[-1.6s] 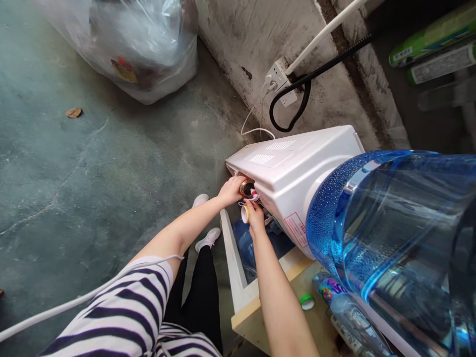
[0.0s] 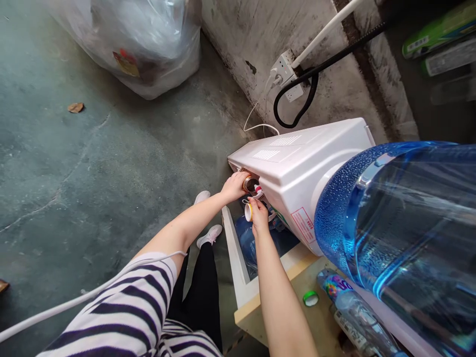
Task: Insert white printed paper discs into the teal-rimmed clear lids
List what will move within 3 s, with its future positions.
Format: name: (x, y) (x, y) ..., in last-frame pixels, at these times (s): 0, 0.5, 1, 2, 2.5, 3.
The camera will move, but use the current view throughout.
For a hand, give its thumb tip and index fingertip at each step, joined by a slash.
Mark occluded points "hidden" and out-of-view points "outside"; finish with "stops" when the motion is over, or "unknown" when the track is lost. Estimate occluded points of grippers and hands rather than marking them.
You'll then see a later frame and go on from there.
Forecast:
small orange drinking bottle: (249, 184) (249, 185) (248, 187) (260, 202) stops
orange and white bottle cap: (248, 211) (249, 212) (252, 234) (257, 233) stops
left hand: (247, 192)/(251, 176) (248, 191)/(252, 176) (246, 195)/(250, 178) (258, 207)/(260, 193) stops
right hand: (250, 197)/(247, 197) (250, 197)/(248, 197) (260, 217)/(255, 218) (263, 217)/(262, 218) stops

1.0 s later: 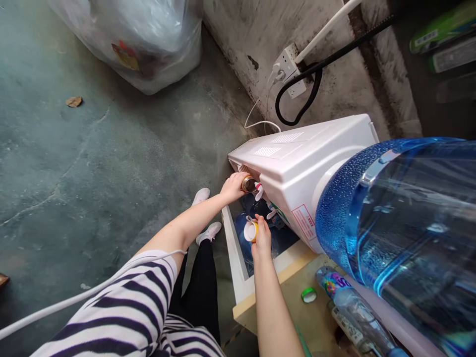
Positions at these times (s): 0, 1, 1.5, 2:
small orange drinking bottle: (248, 184) (260, 199) stops
left hand: (246, 192)/(250, 175) (257, 205)/(260, 190) stops

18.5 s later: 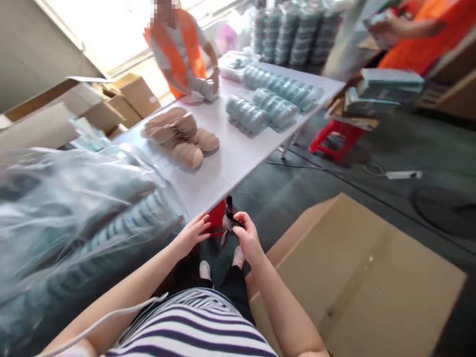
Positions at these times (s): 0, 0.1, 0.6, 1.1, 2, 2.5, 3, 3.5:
black work glove: (229, 220) (194, 219) outside outside outside outside outside outside
right hand: (234, 227)/(235, 220) (214, 222)/(213, 214) (100, 245)/(110, 238) (41, 265)/(54, 267) (4, 292)/outside (35, 243)/(58, 254) unknown

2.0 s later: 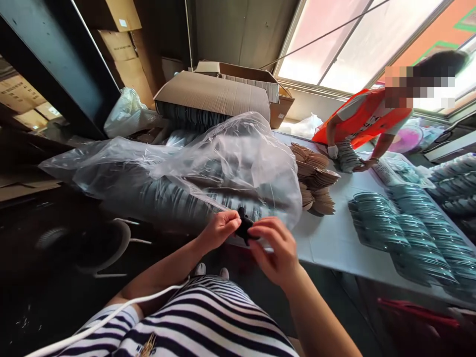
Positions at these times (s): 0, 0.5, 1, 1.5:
black work glove: (245, 227) (252, 216) (264, 224) (269, 229)
left hand: (241, 219)/(233, 228) (260, 254)/(249, 253) (276, 273)/(262, 271) (276, 286)/(261, 278)
right hand: (252, 234)/(248, 227) (276, 217)/(250, 217) unknown

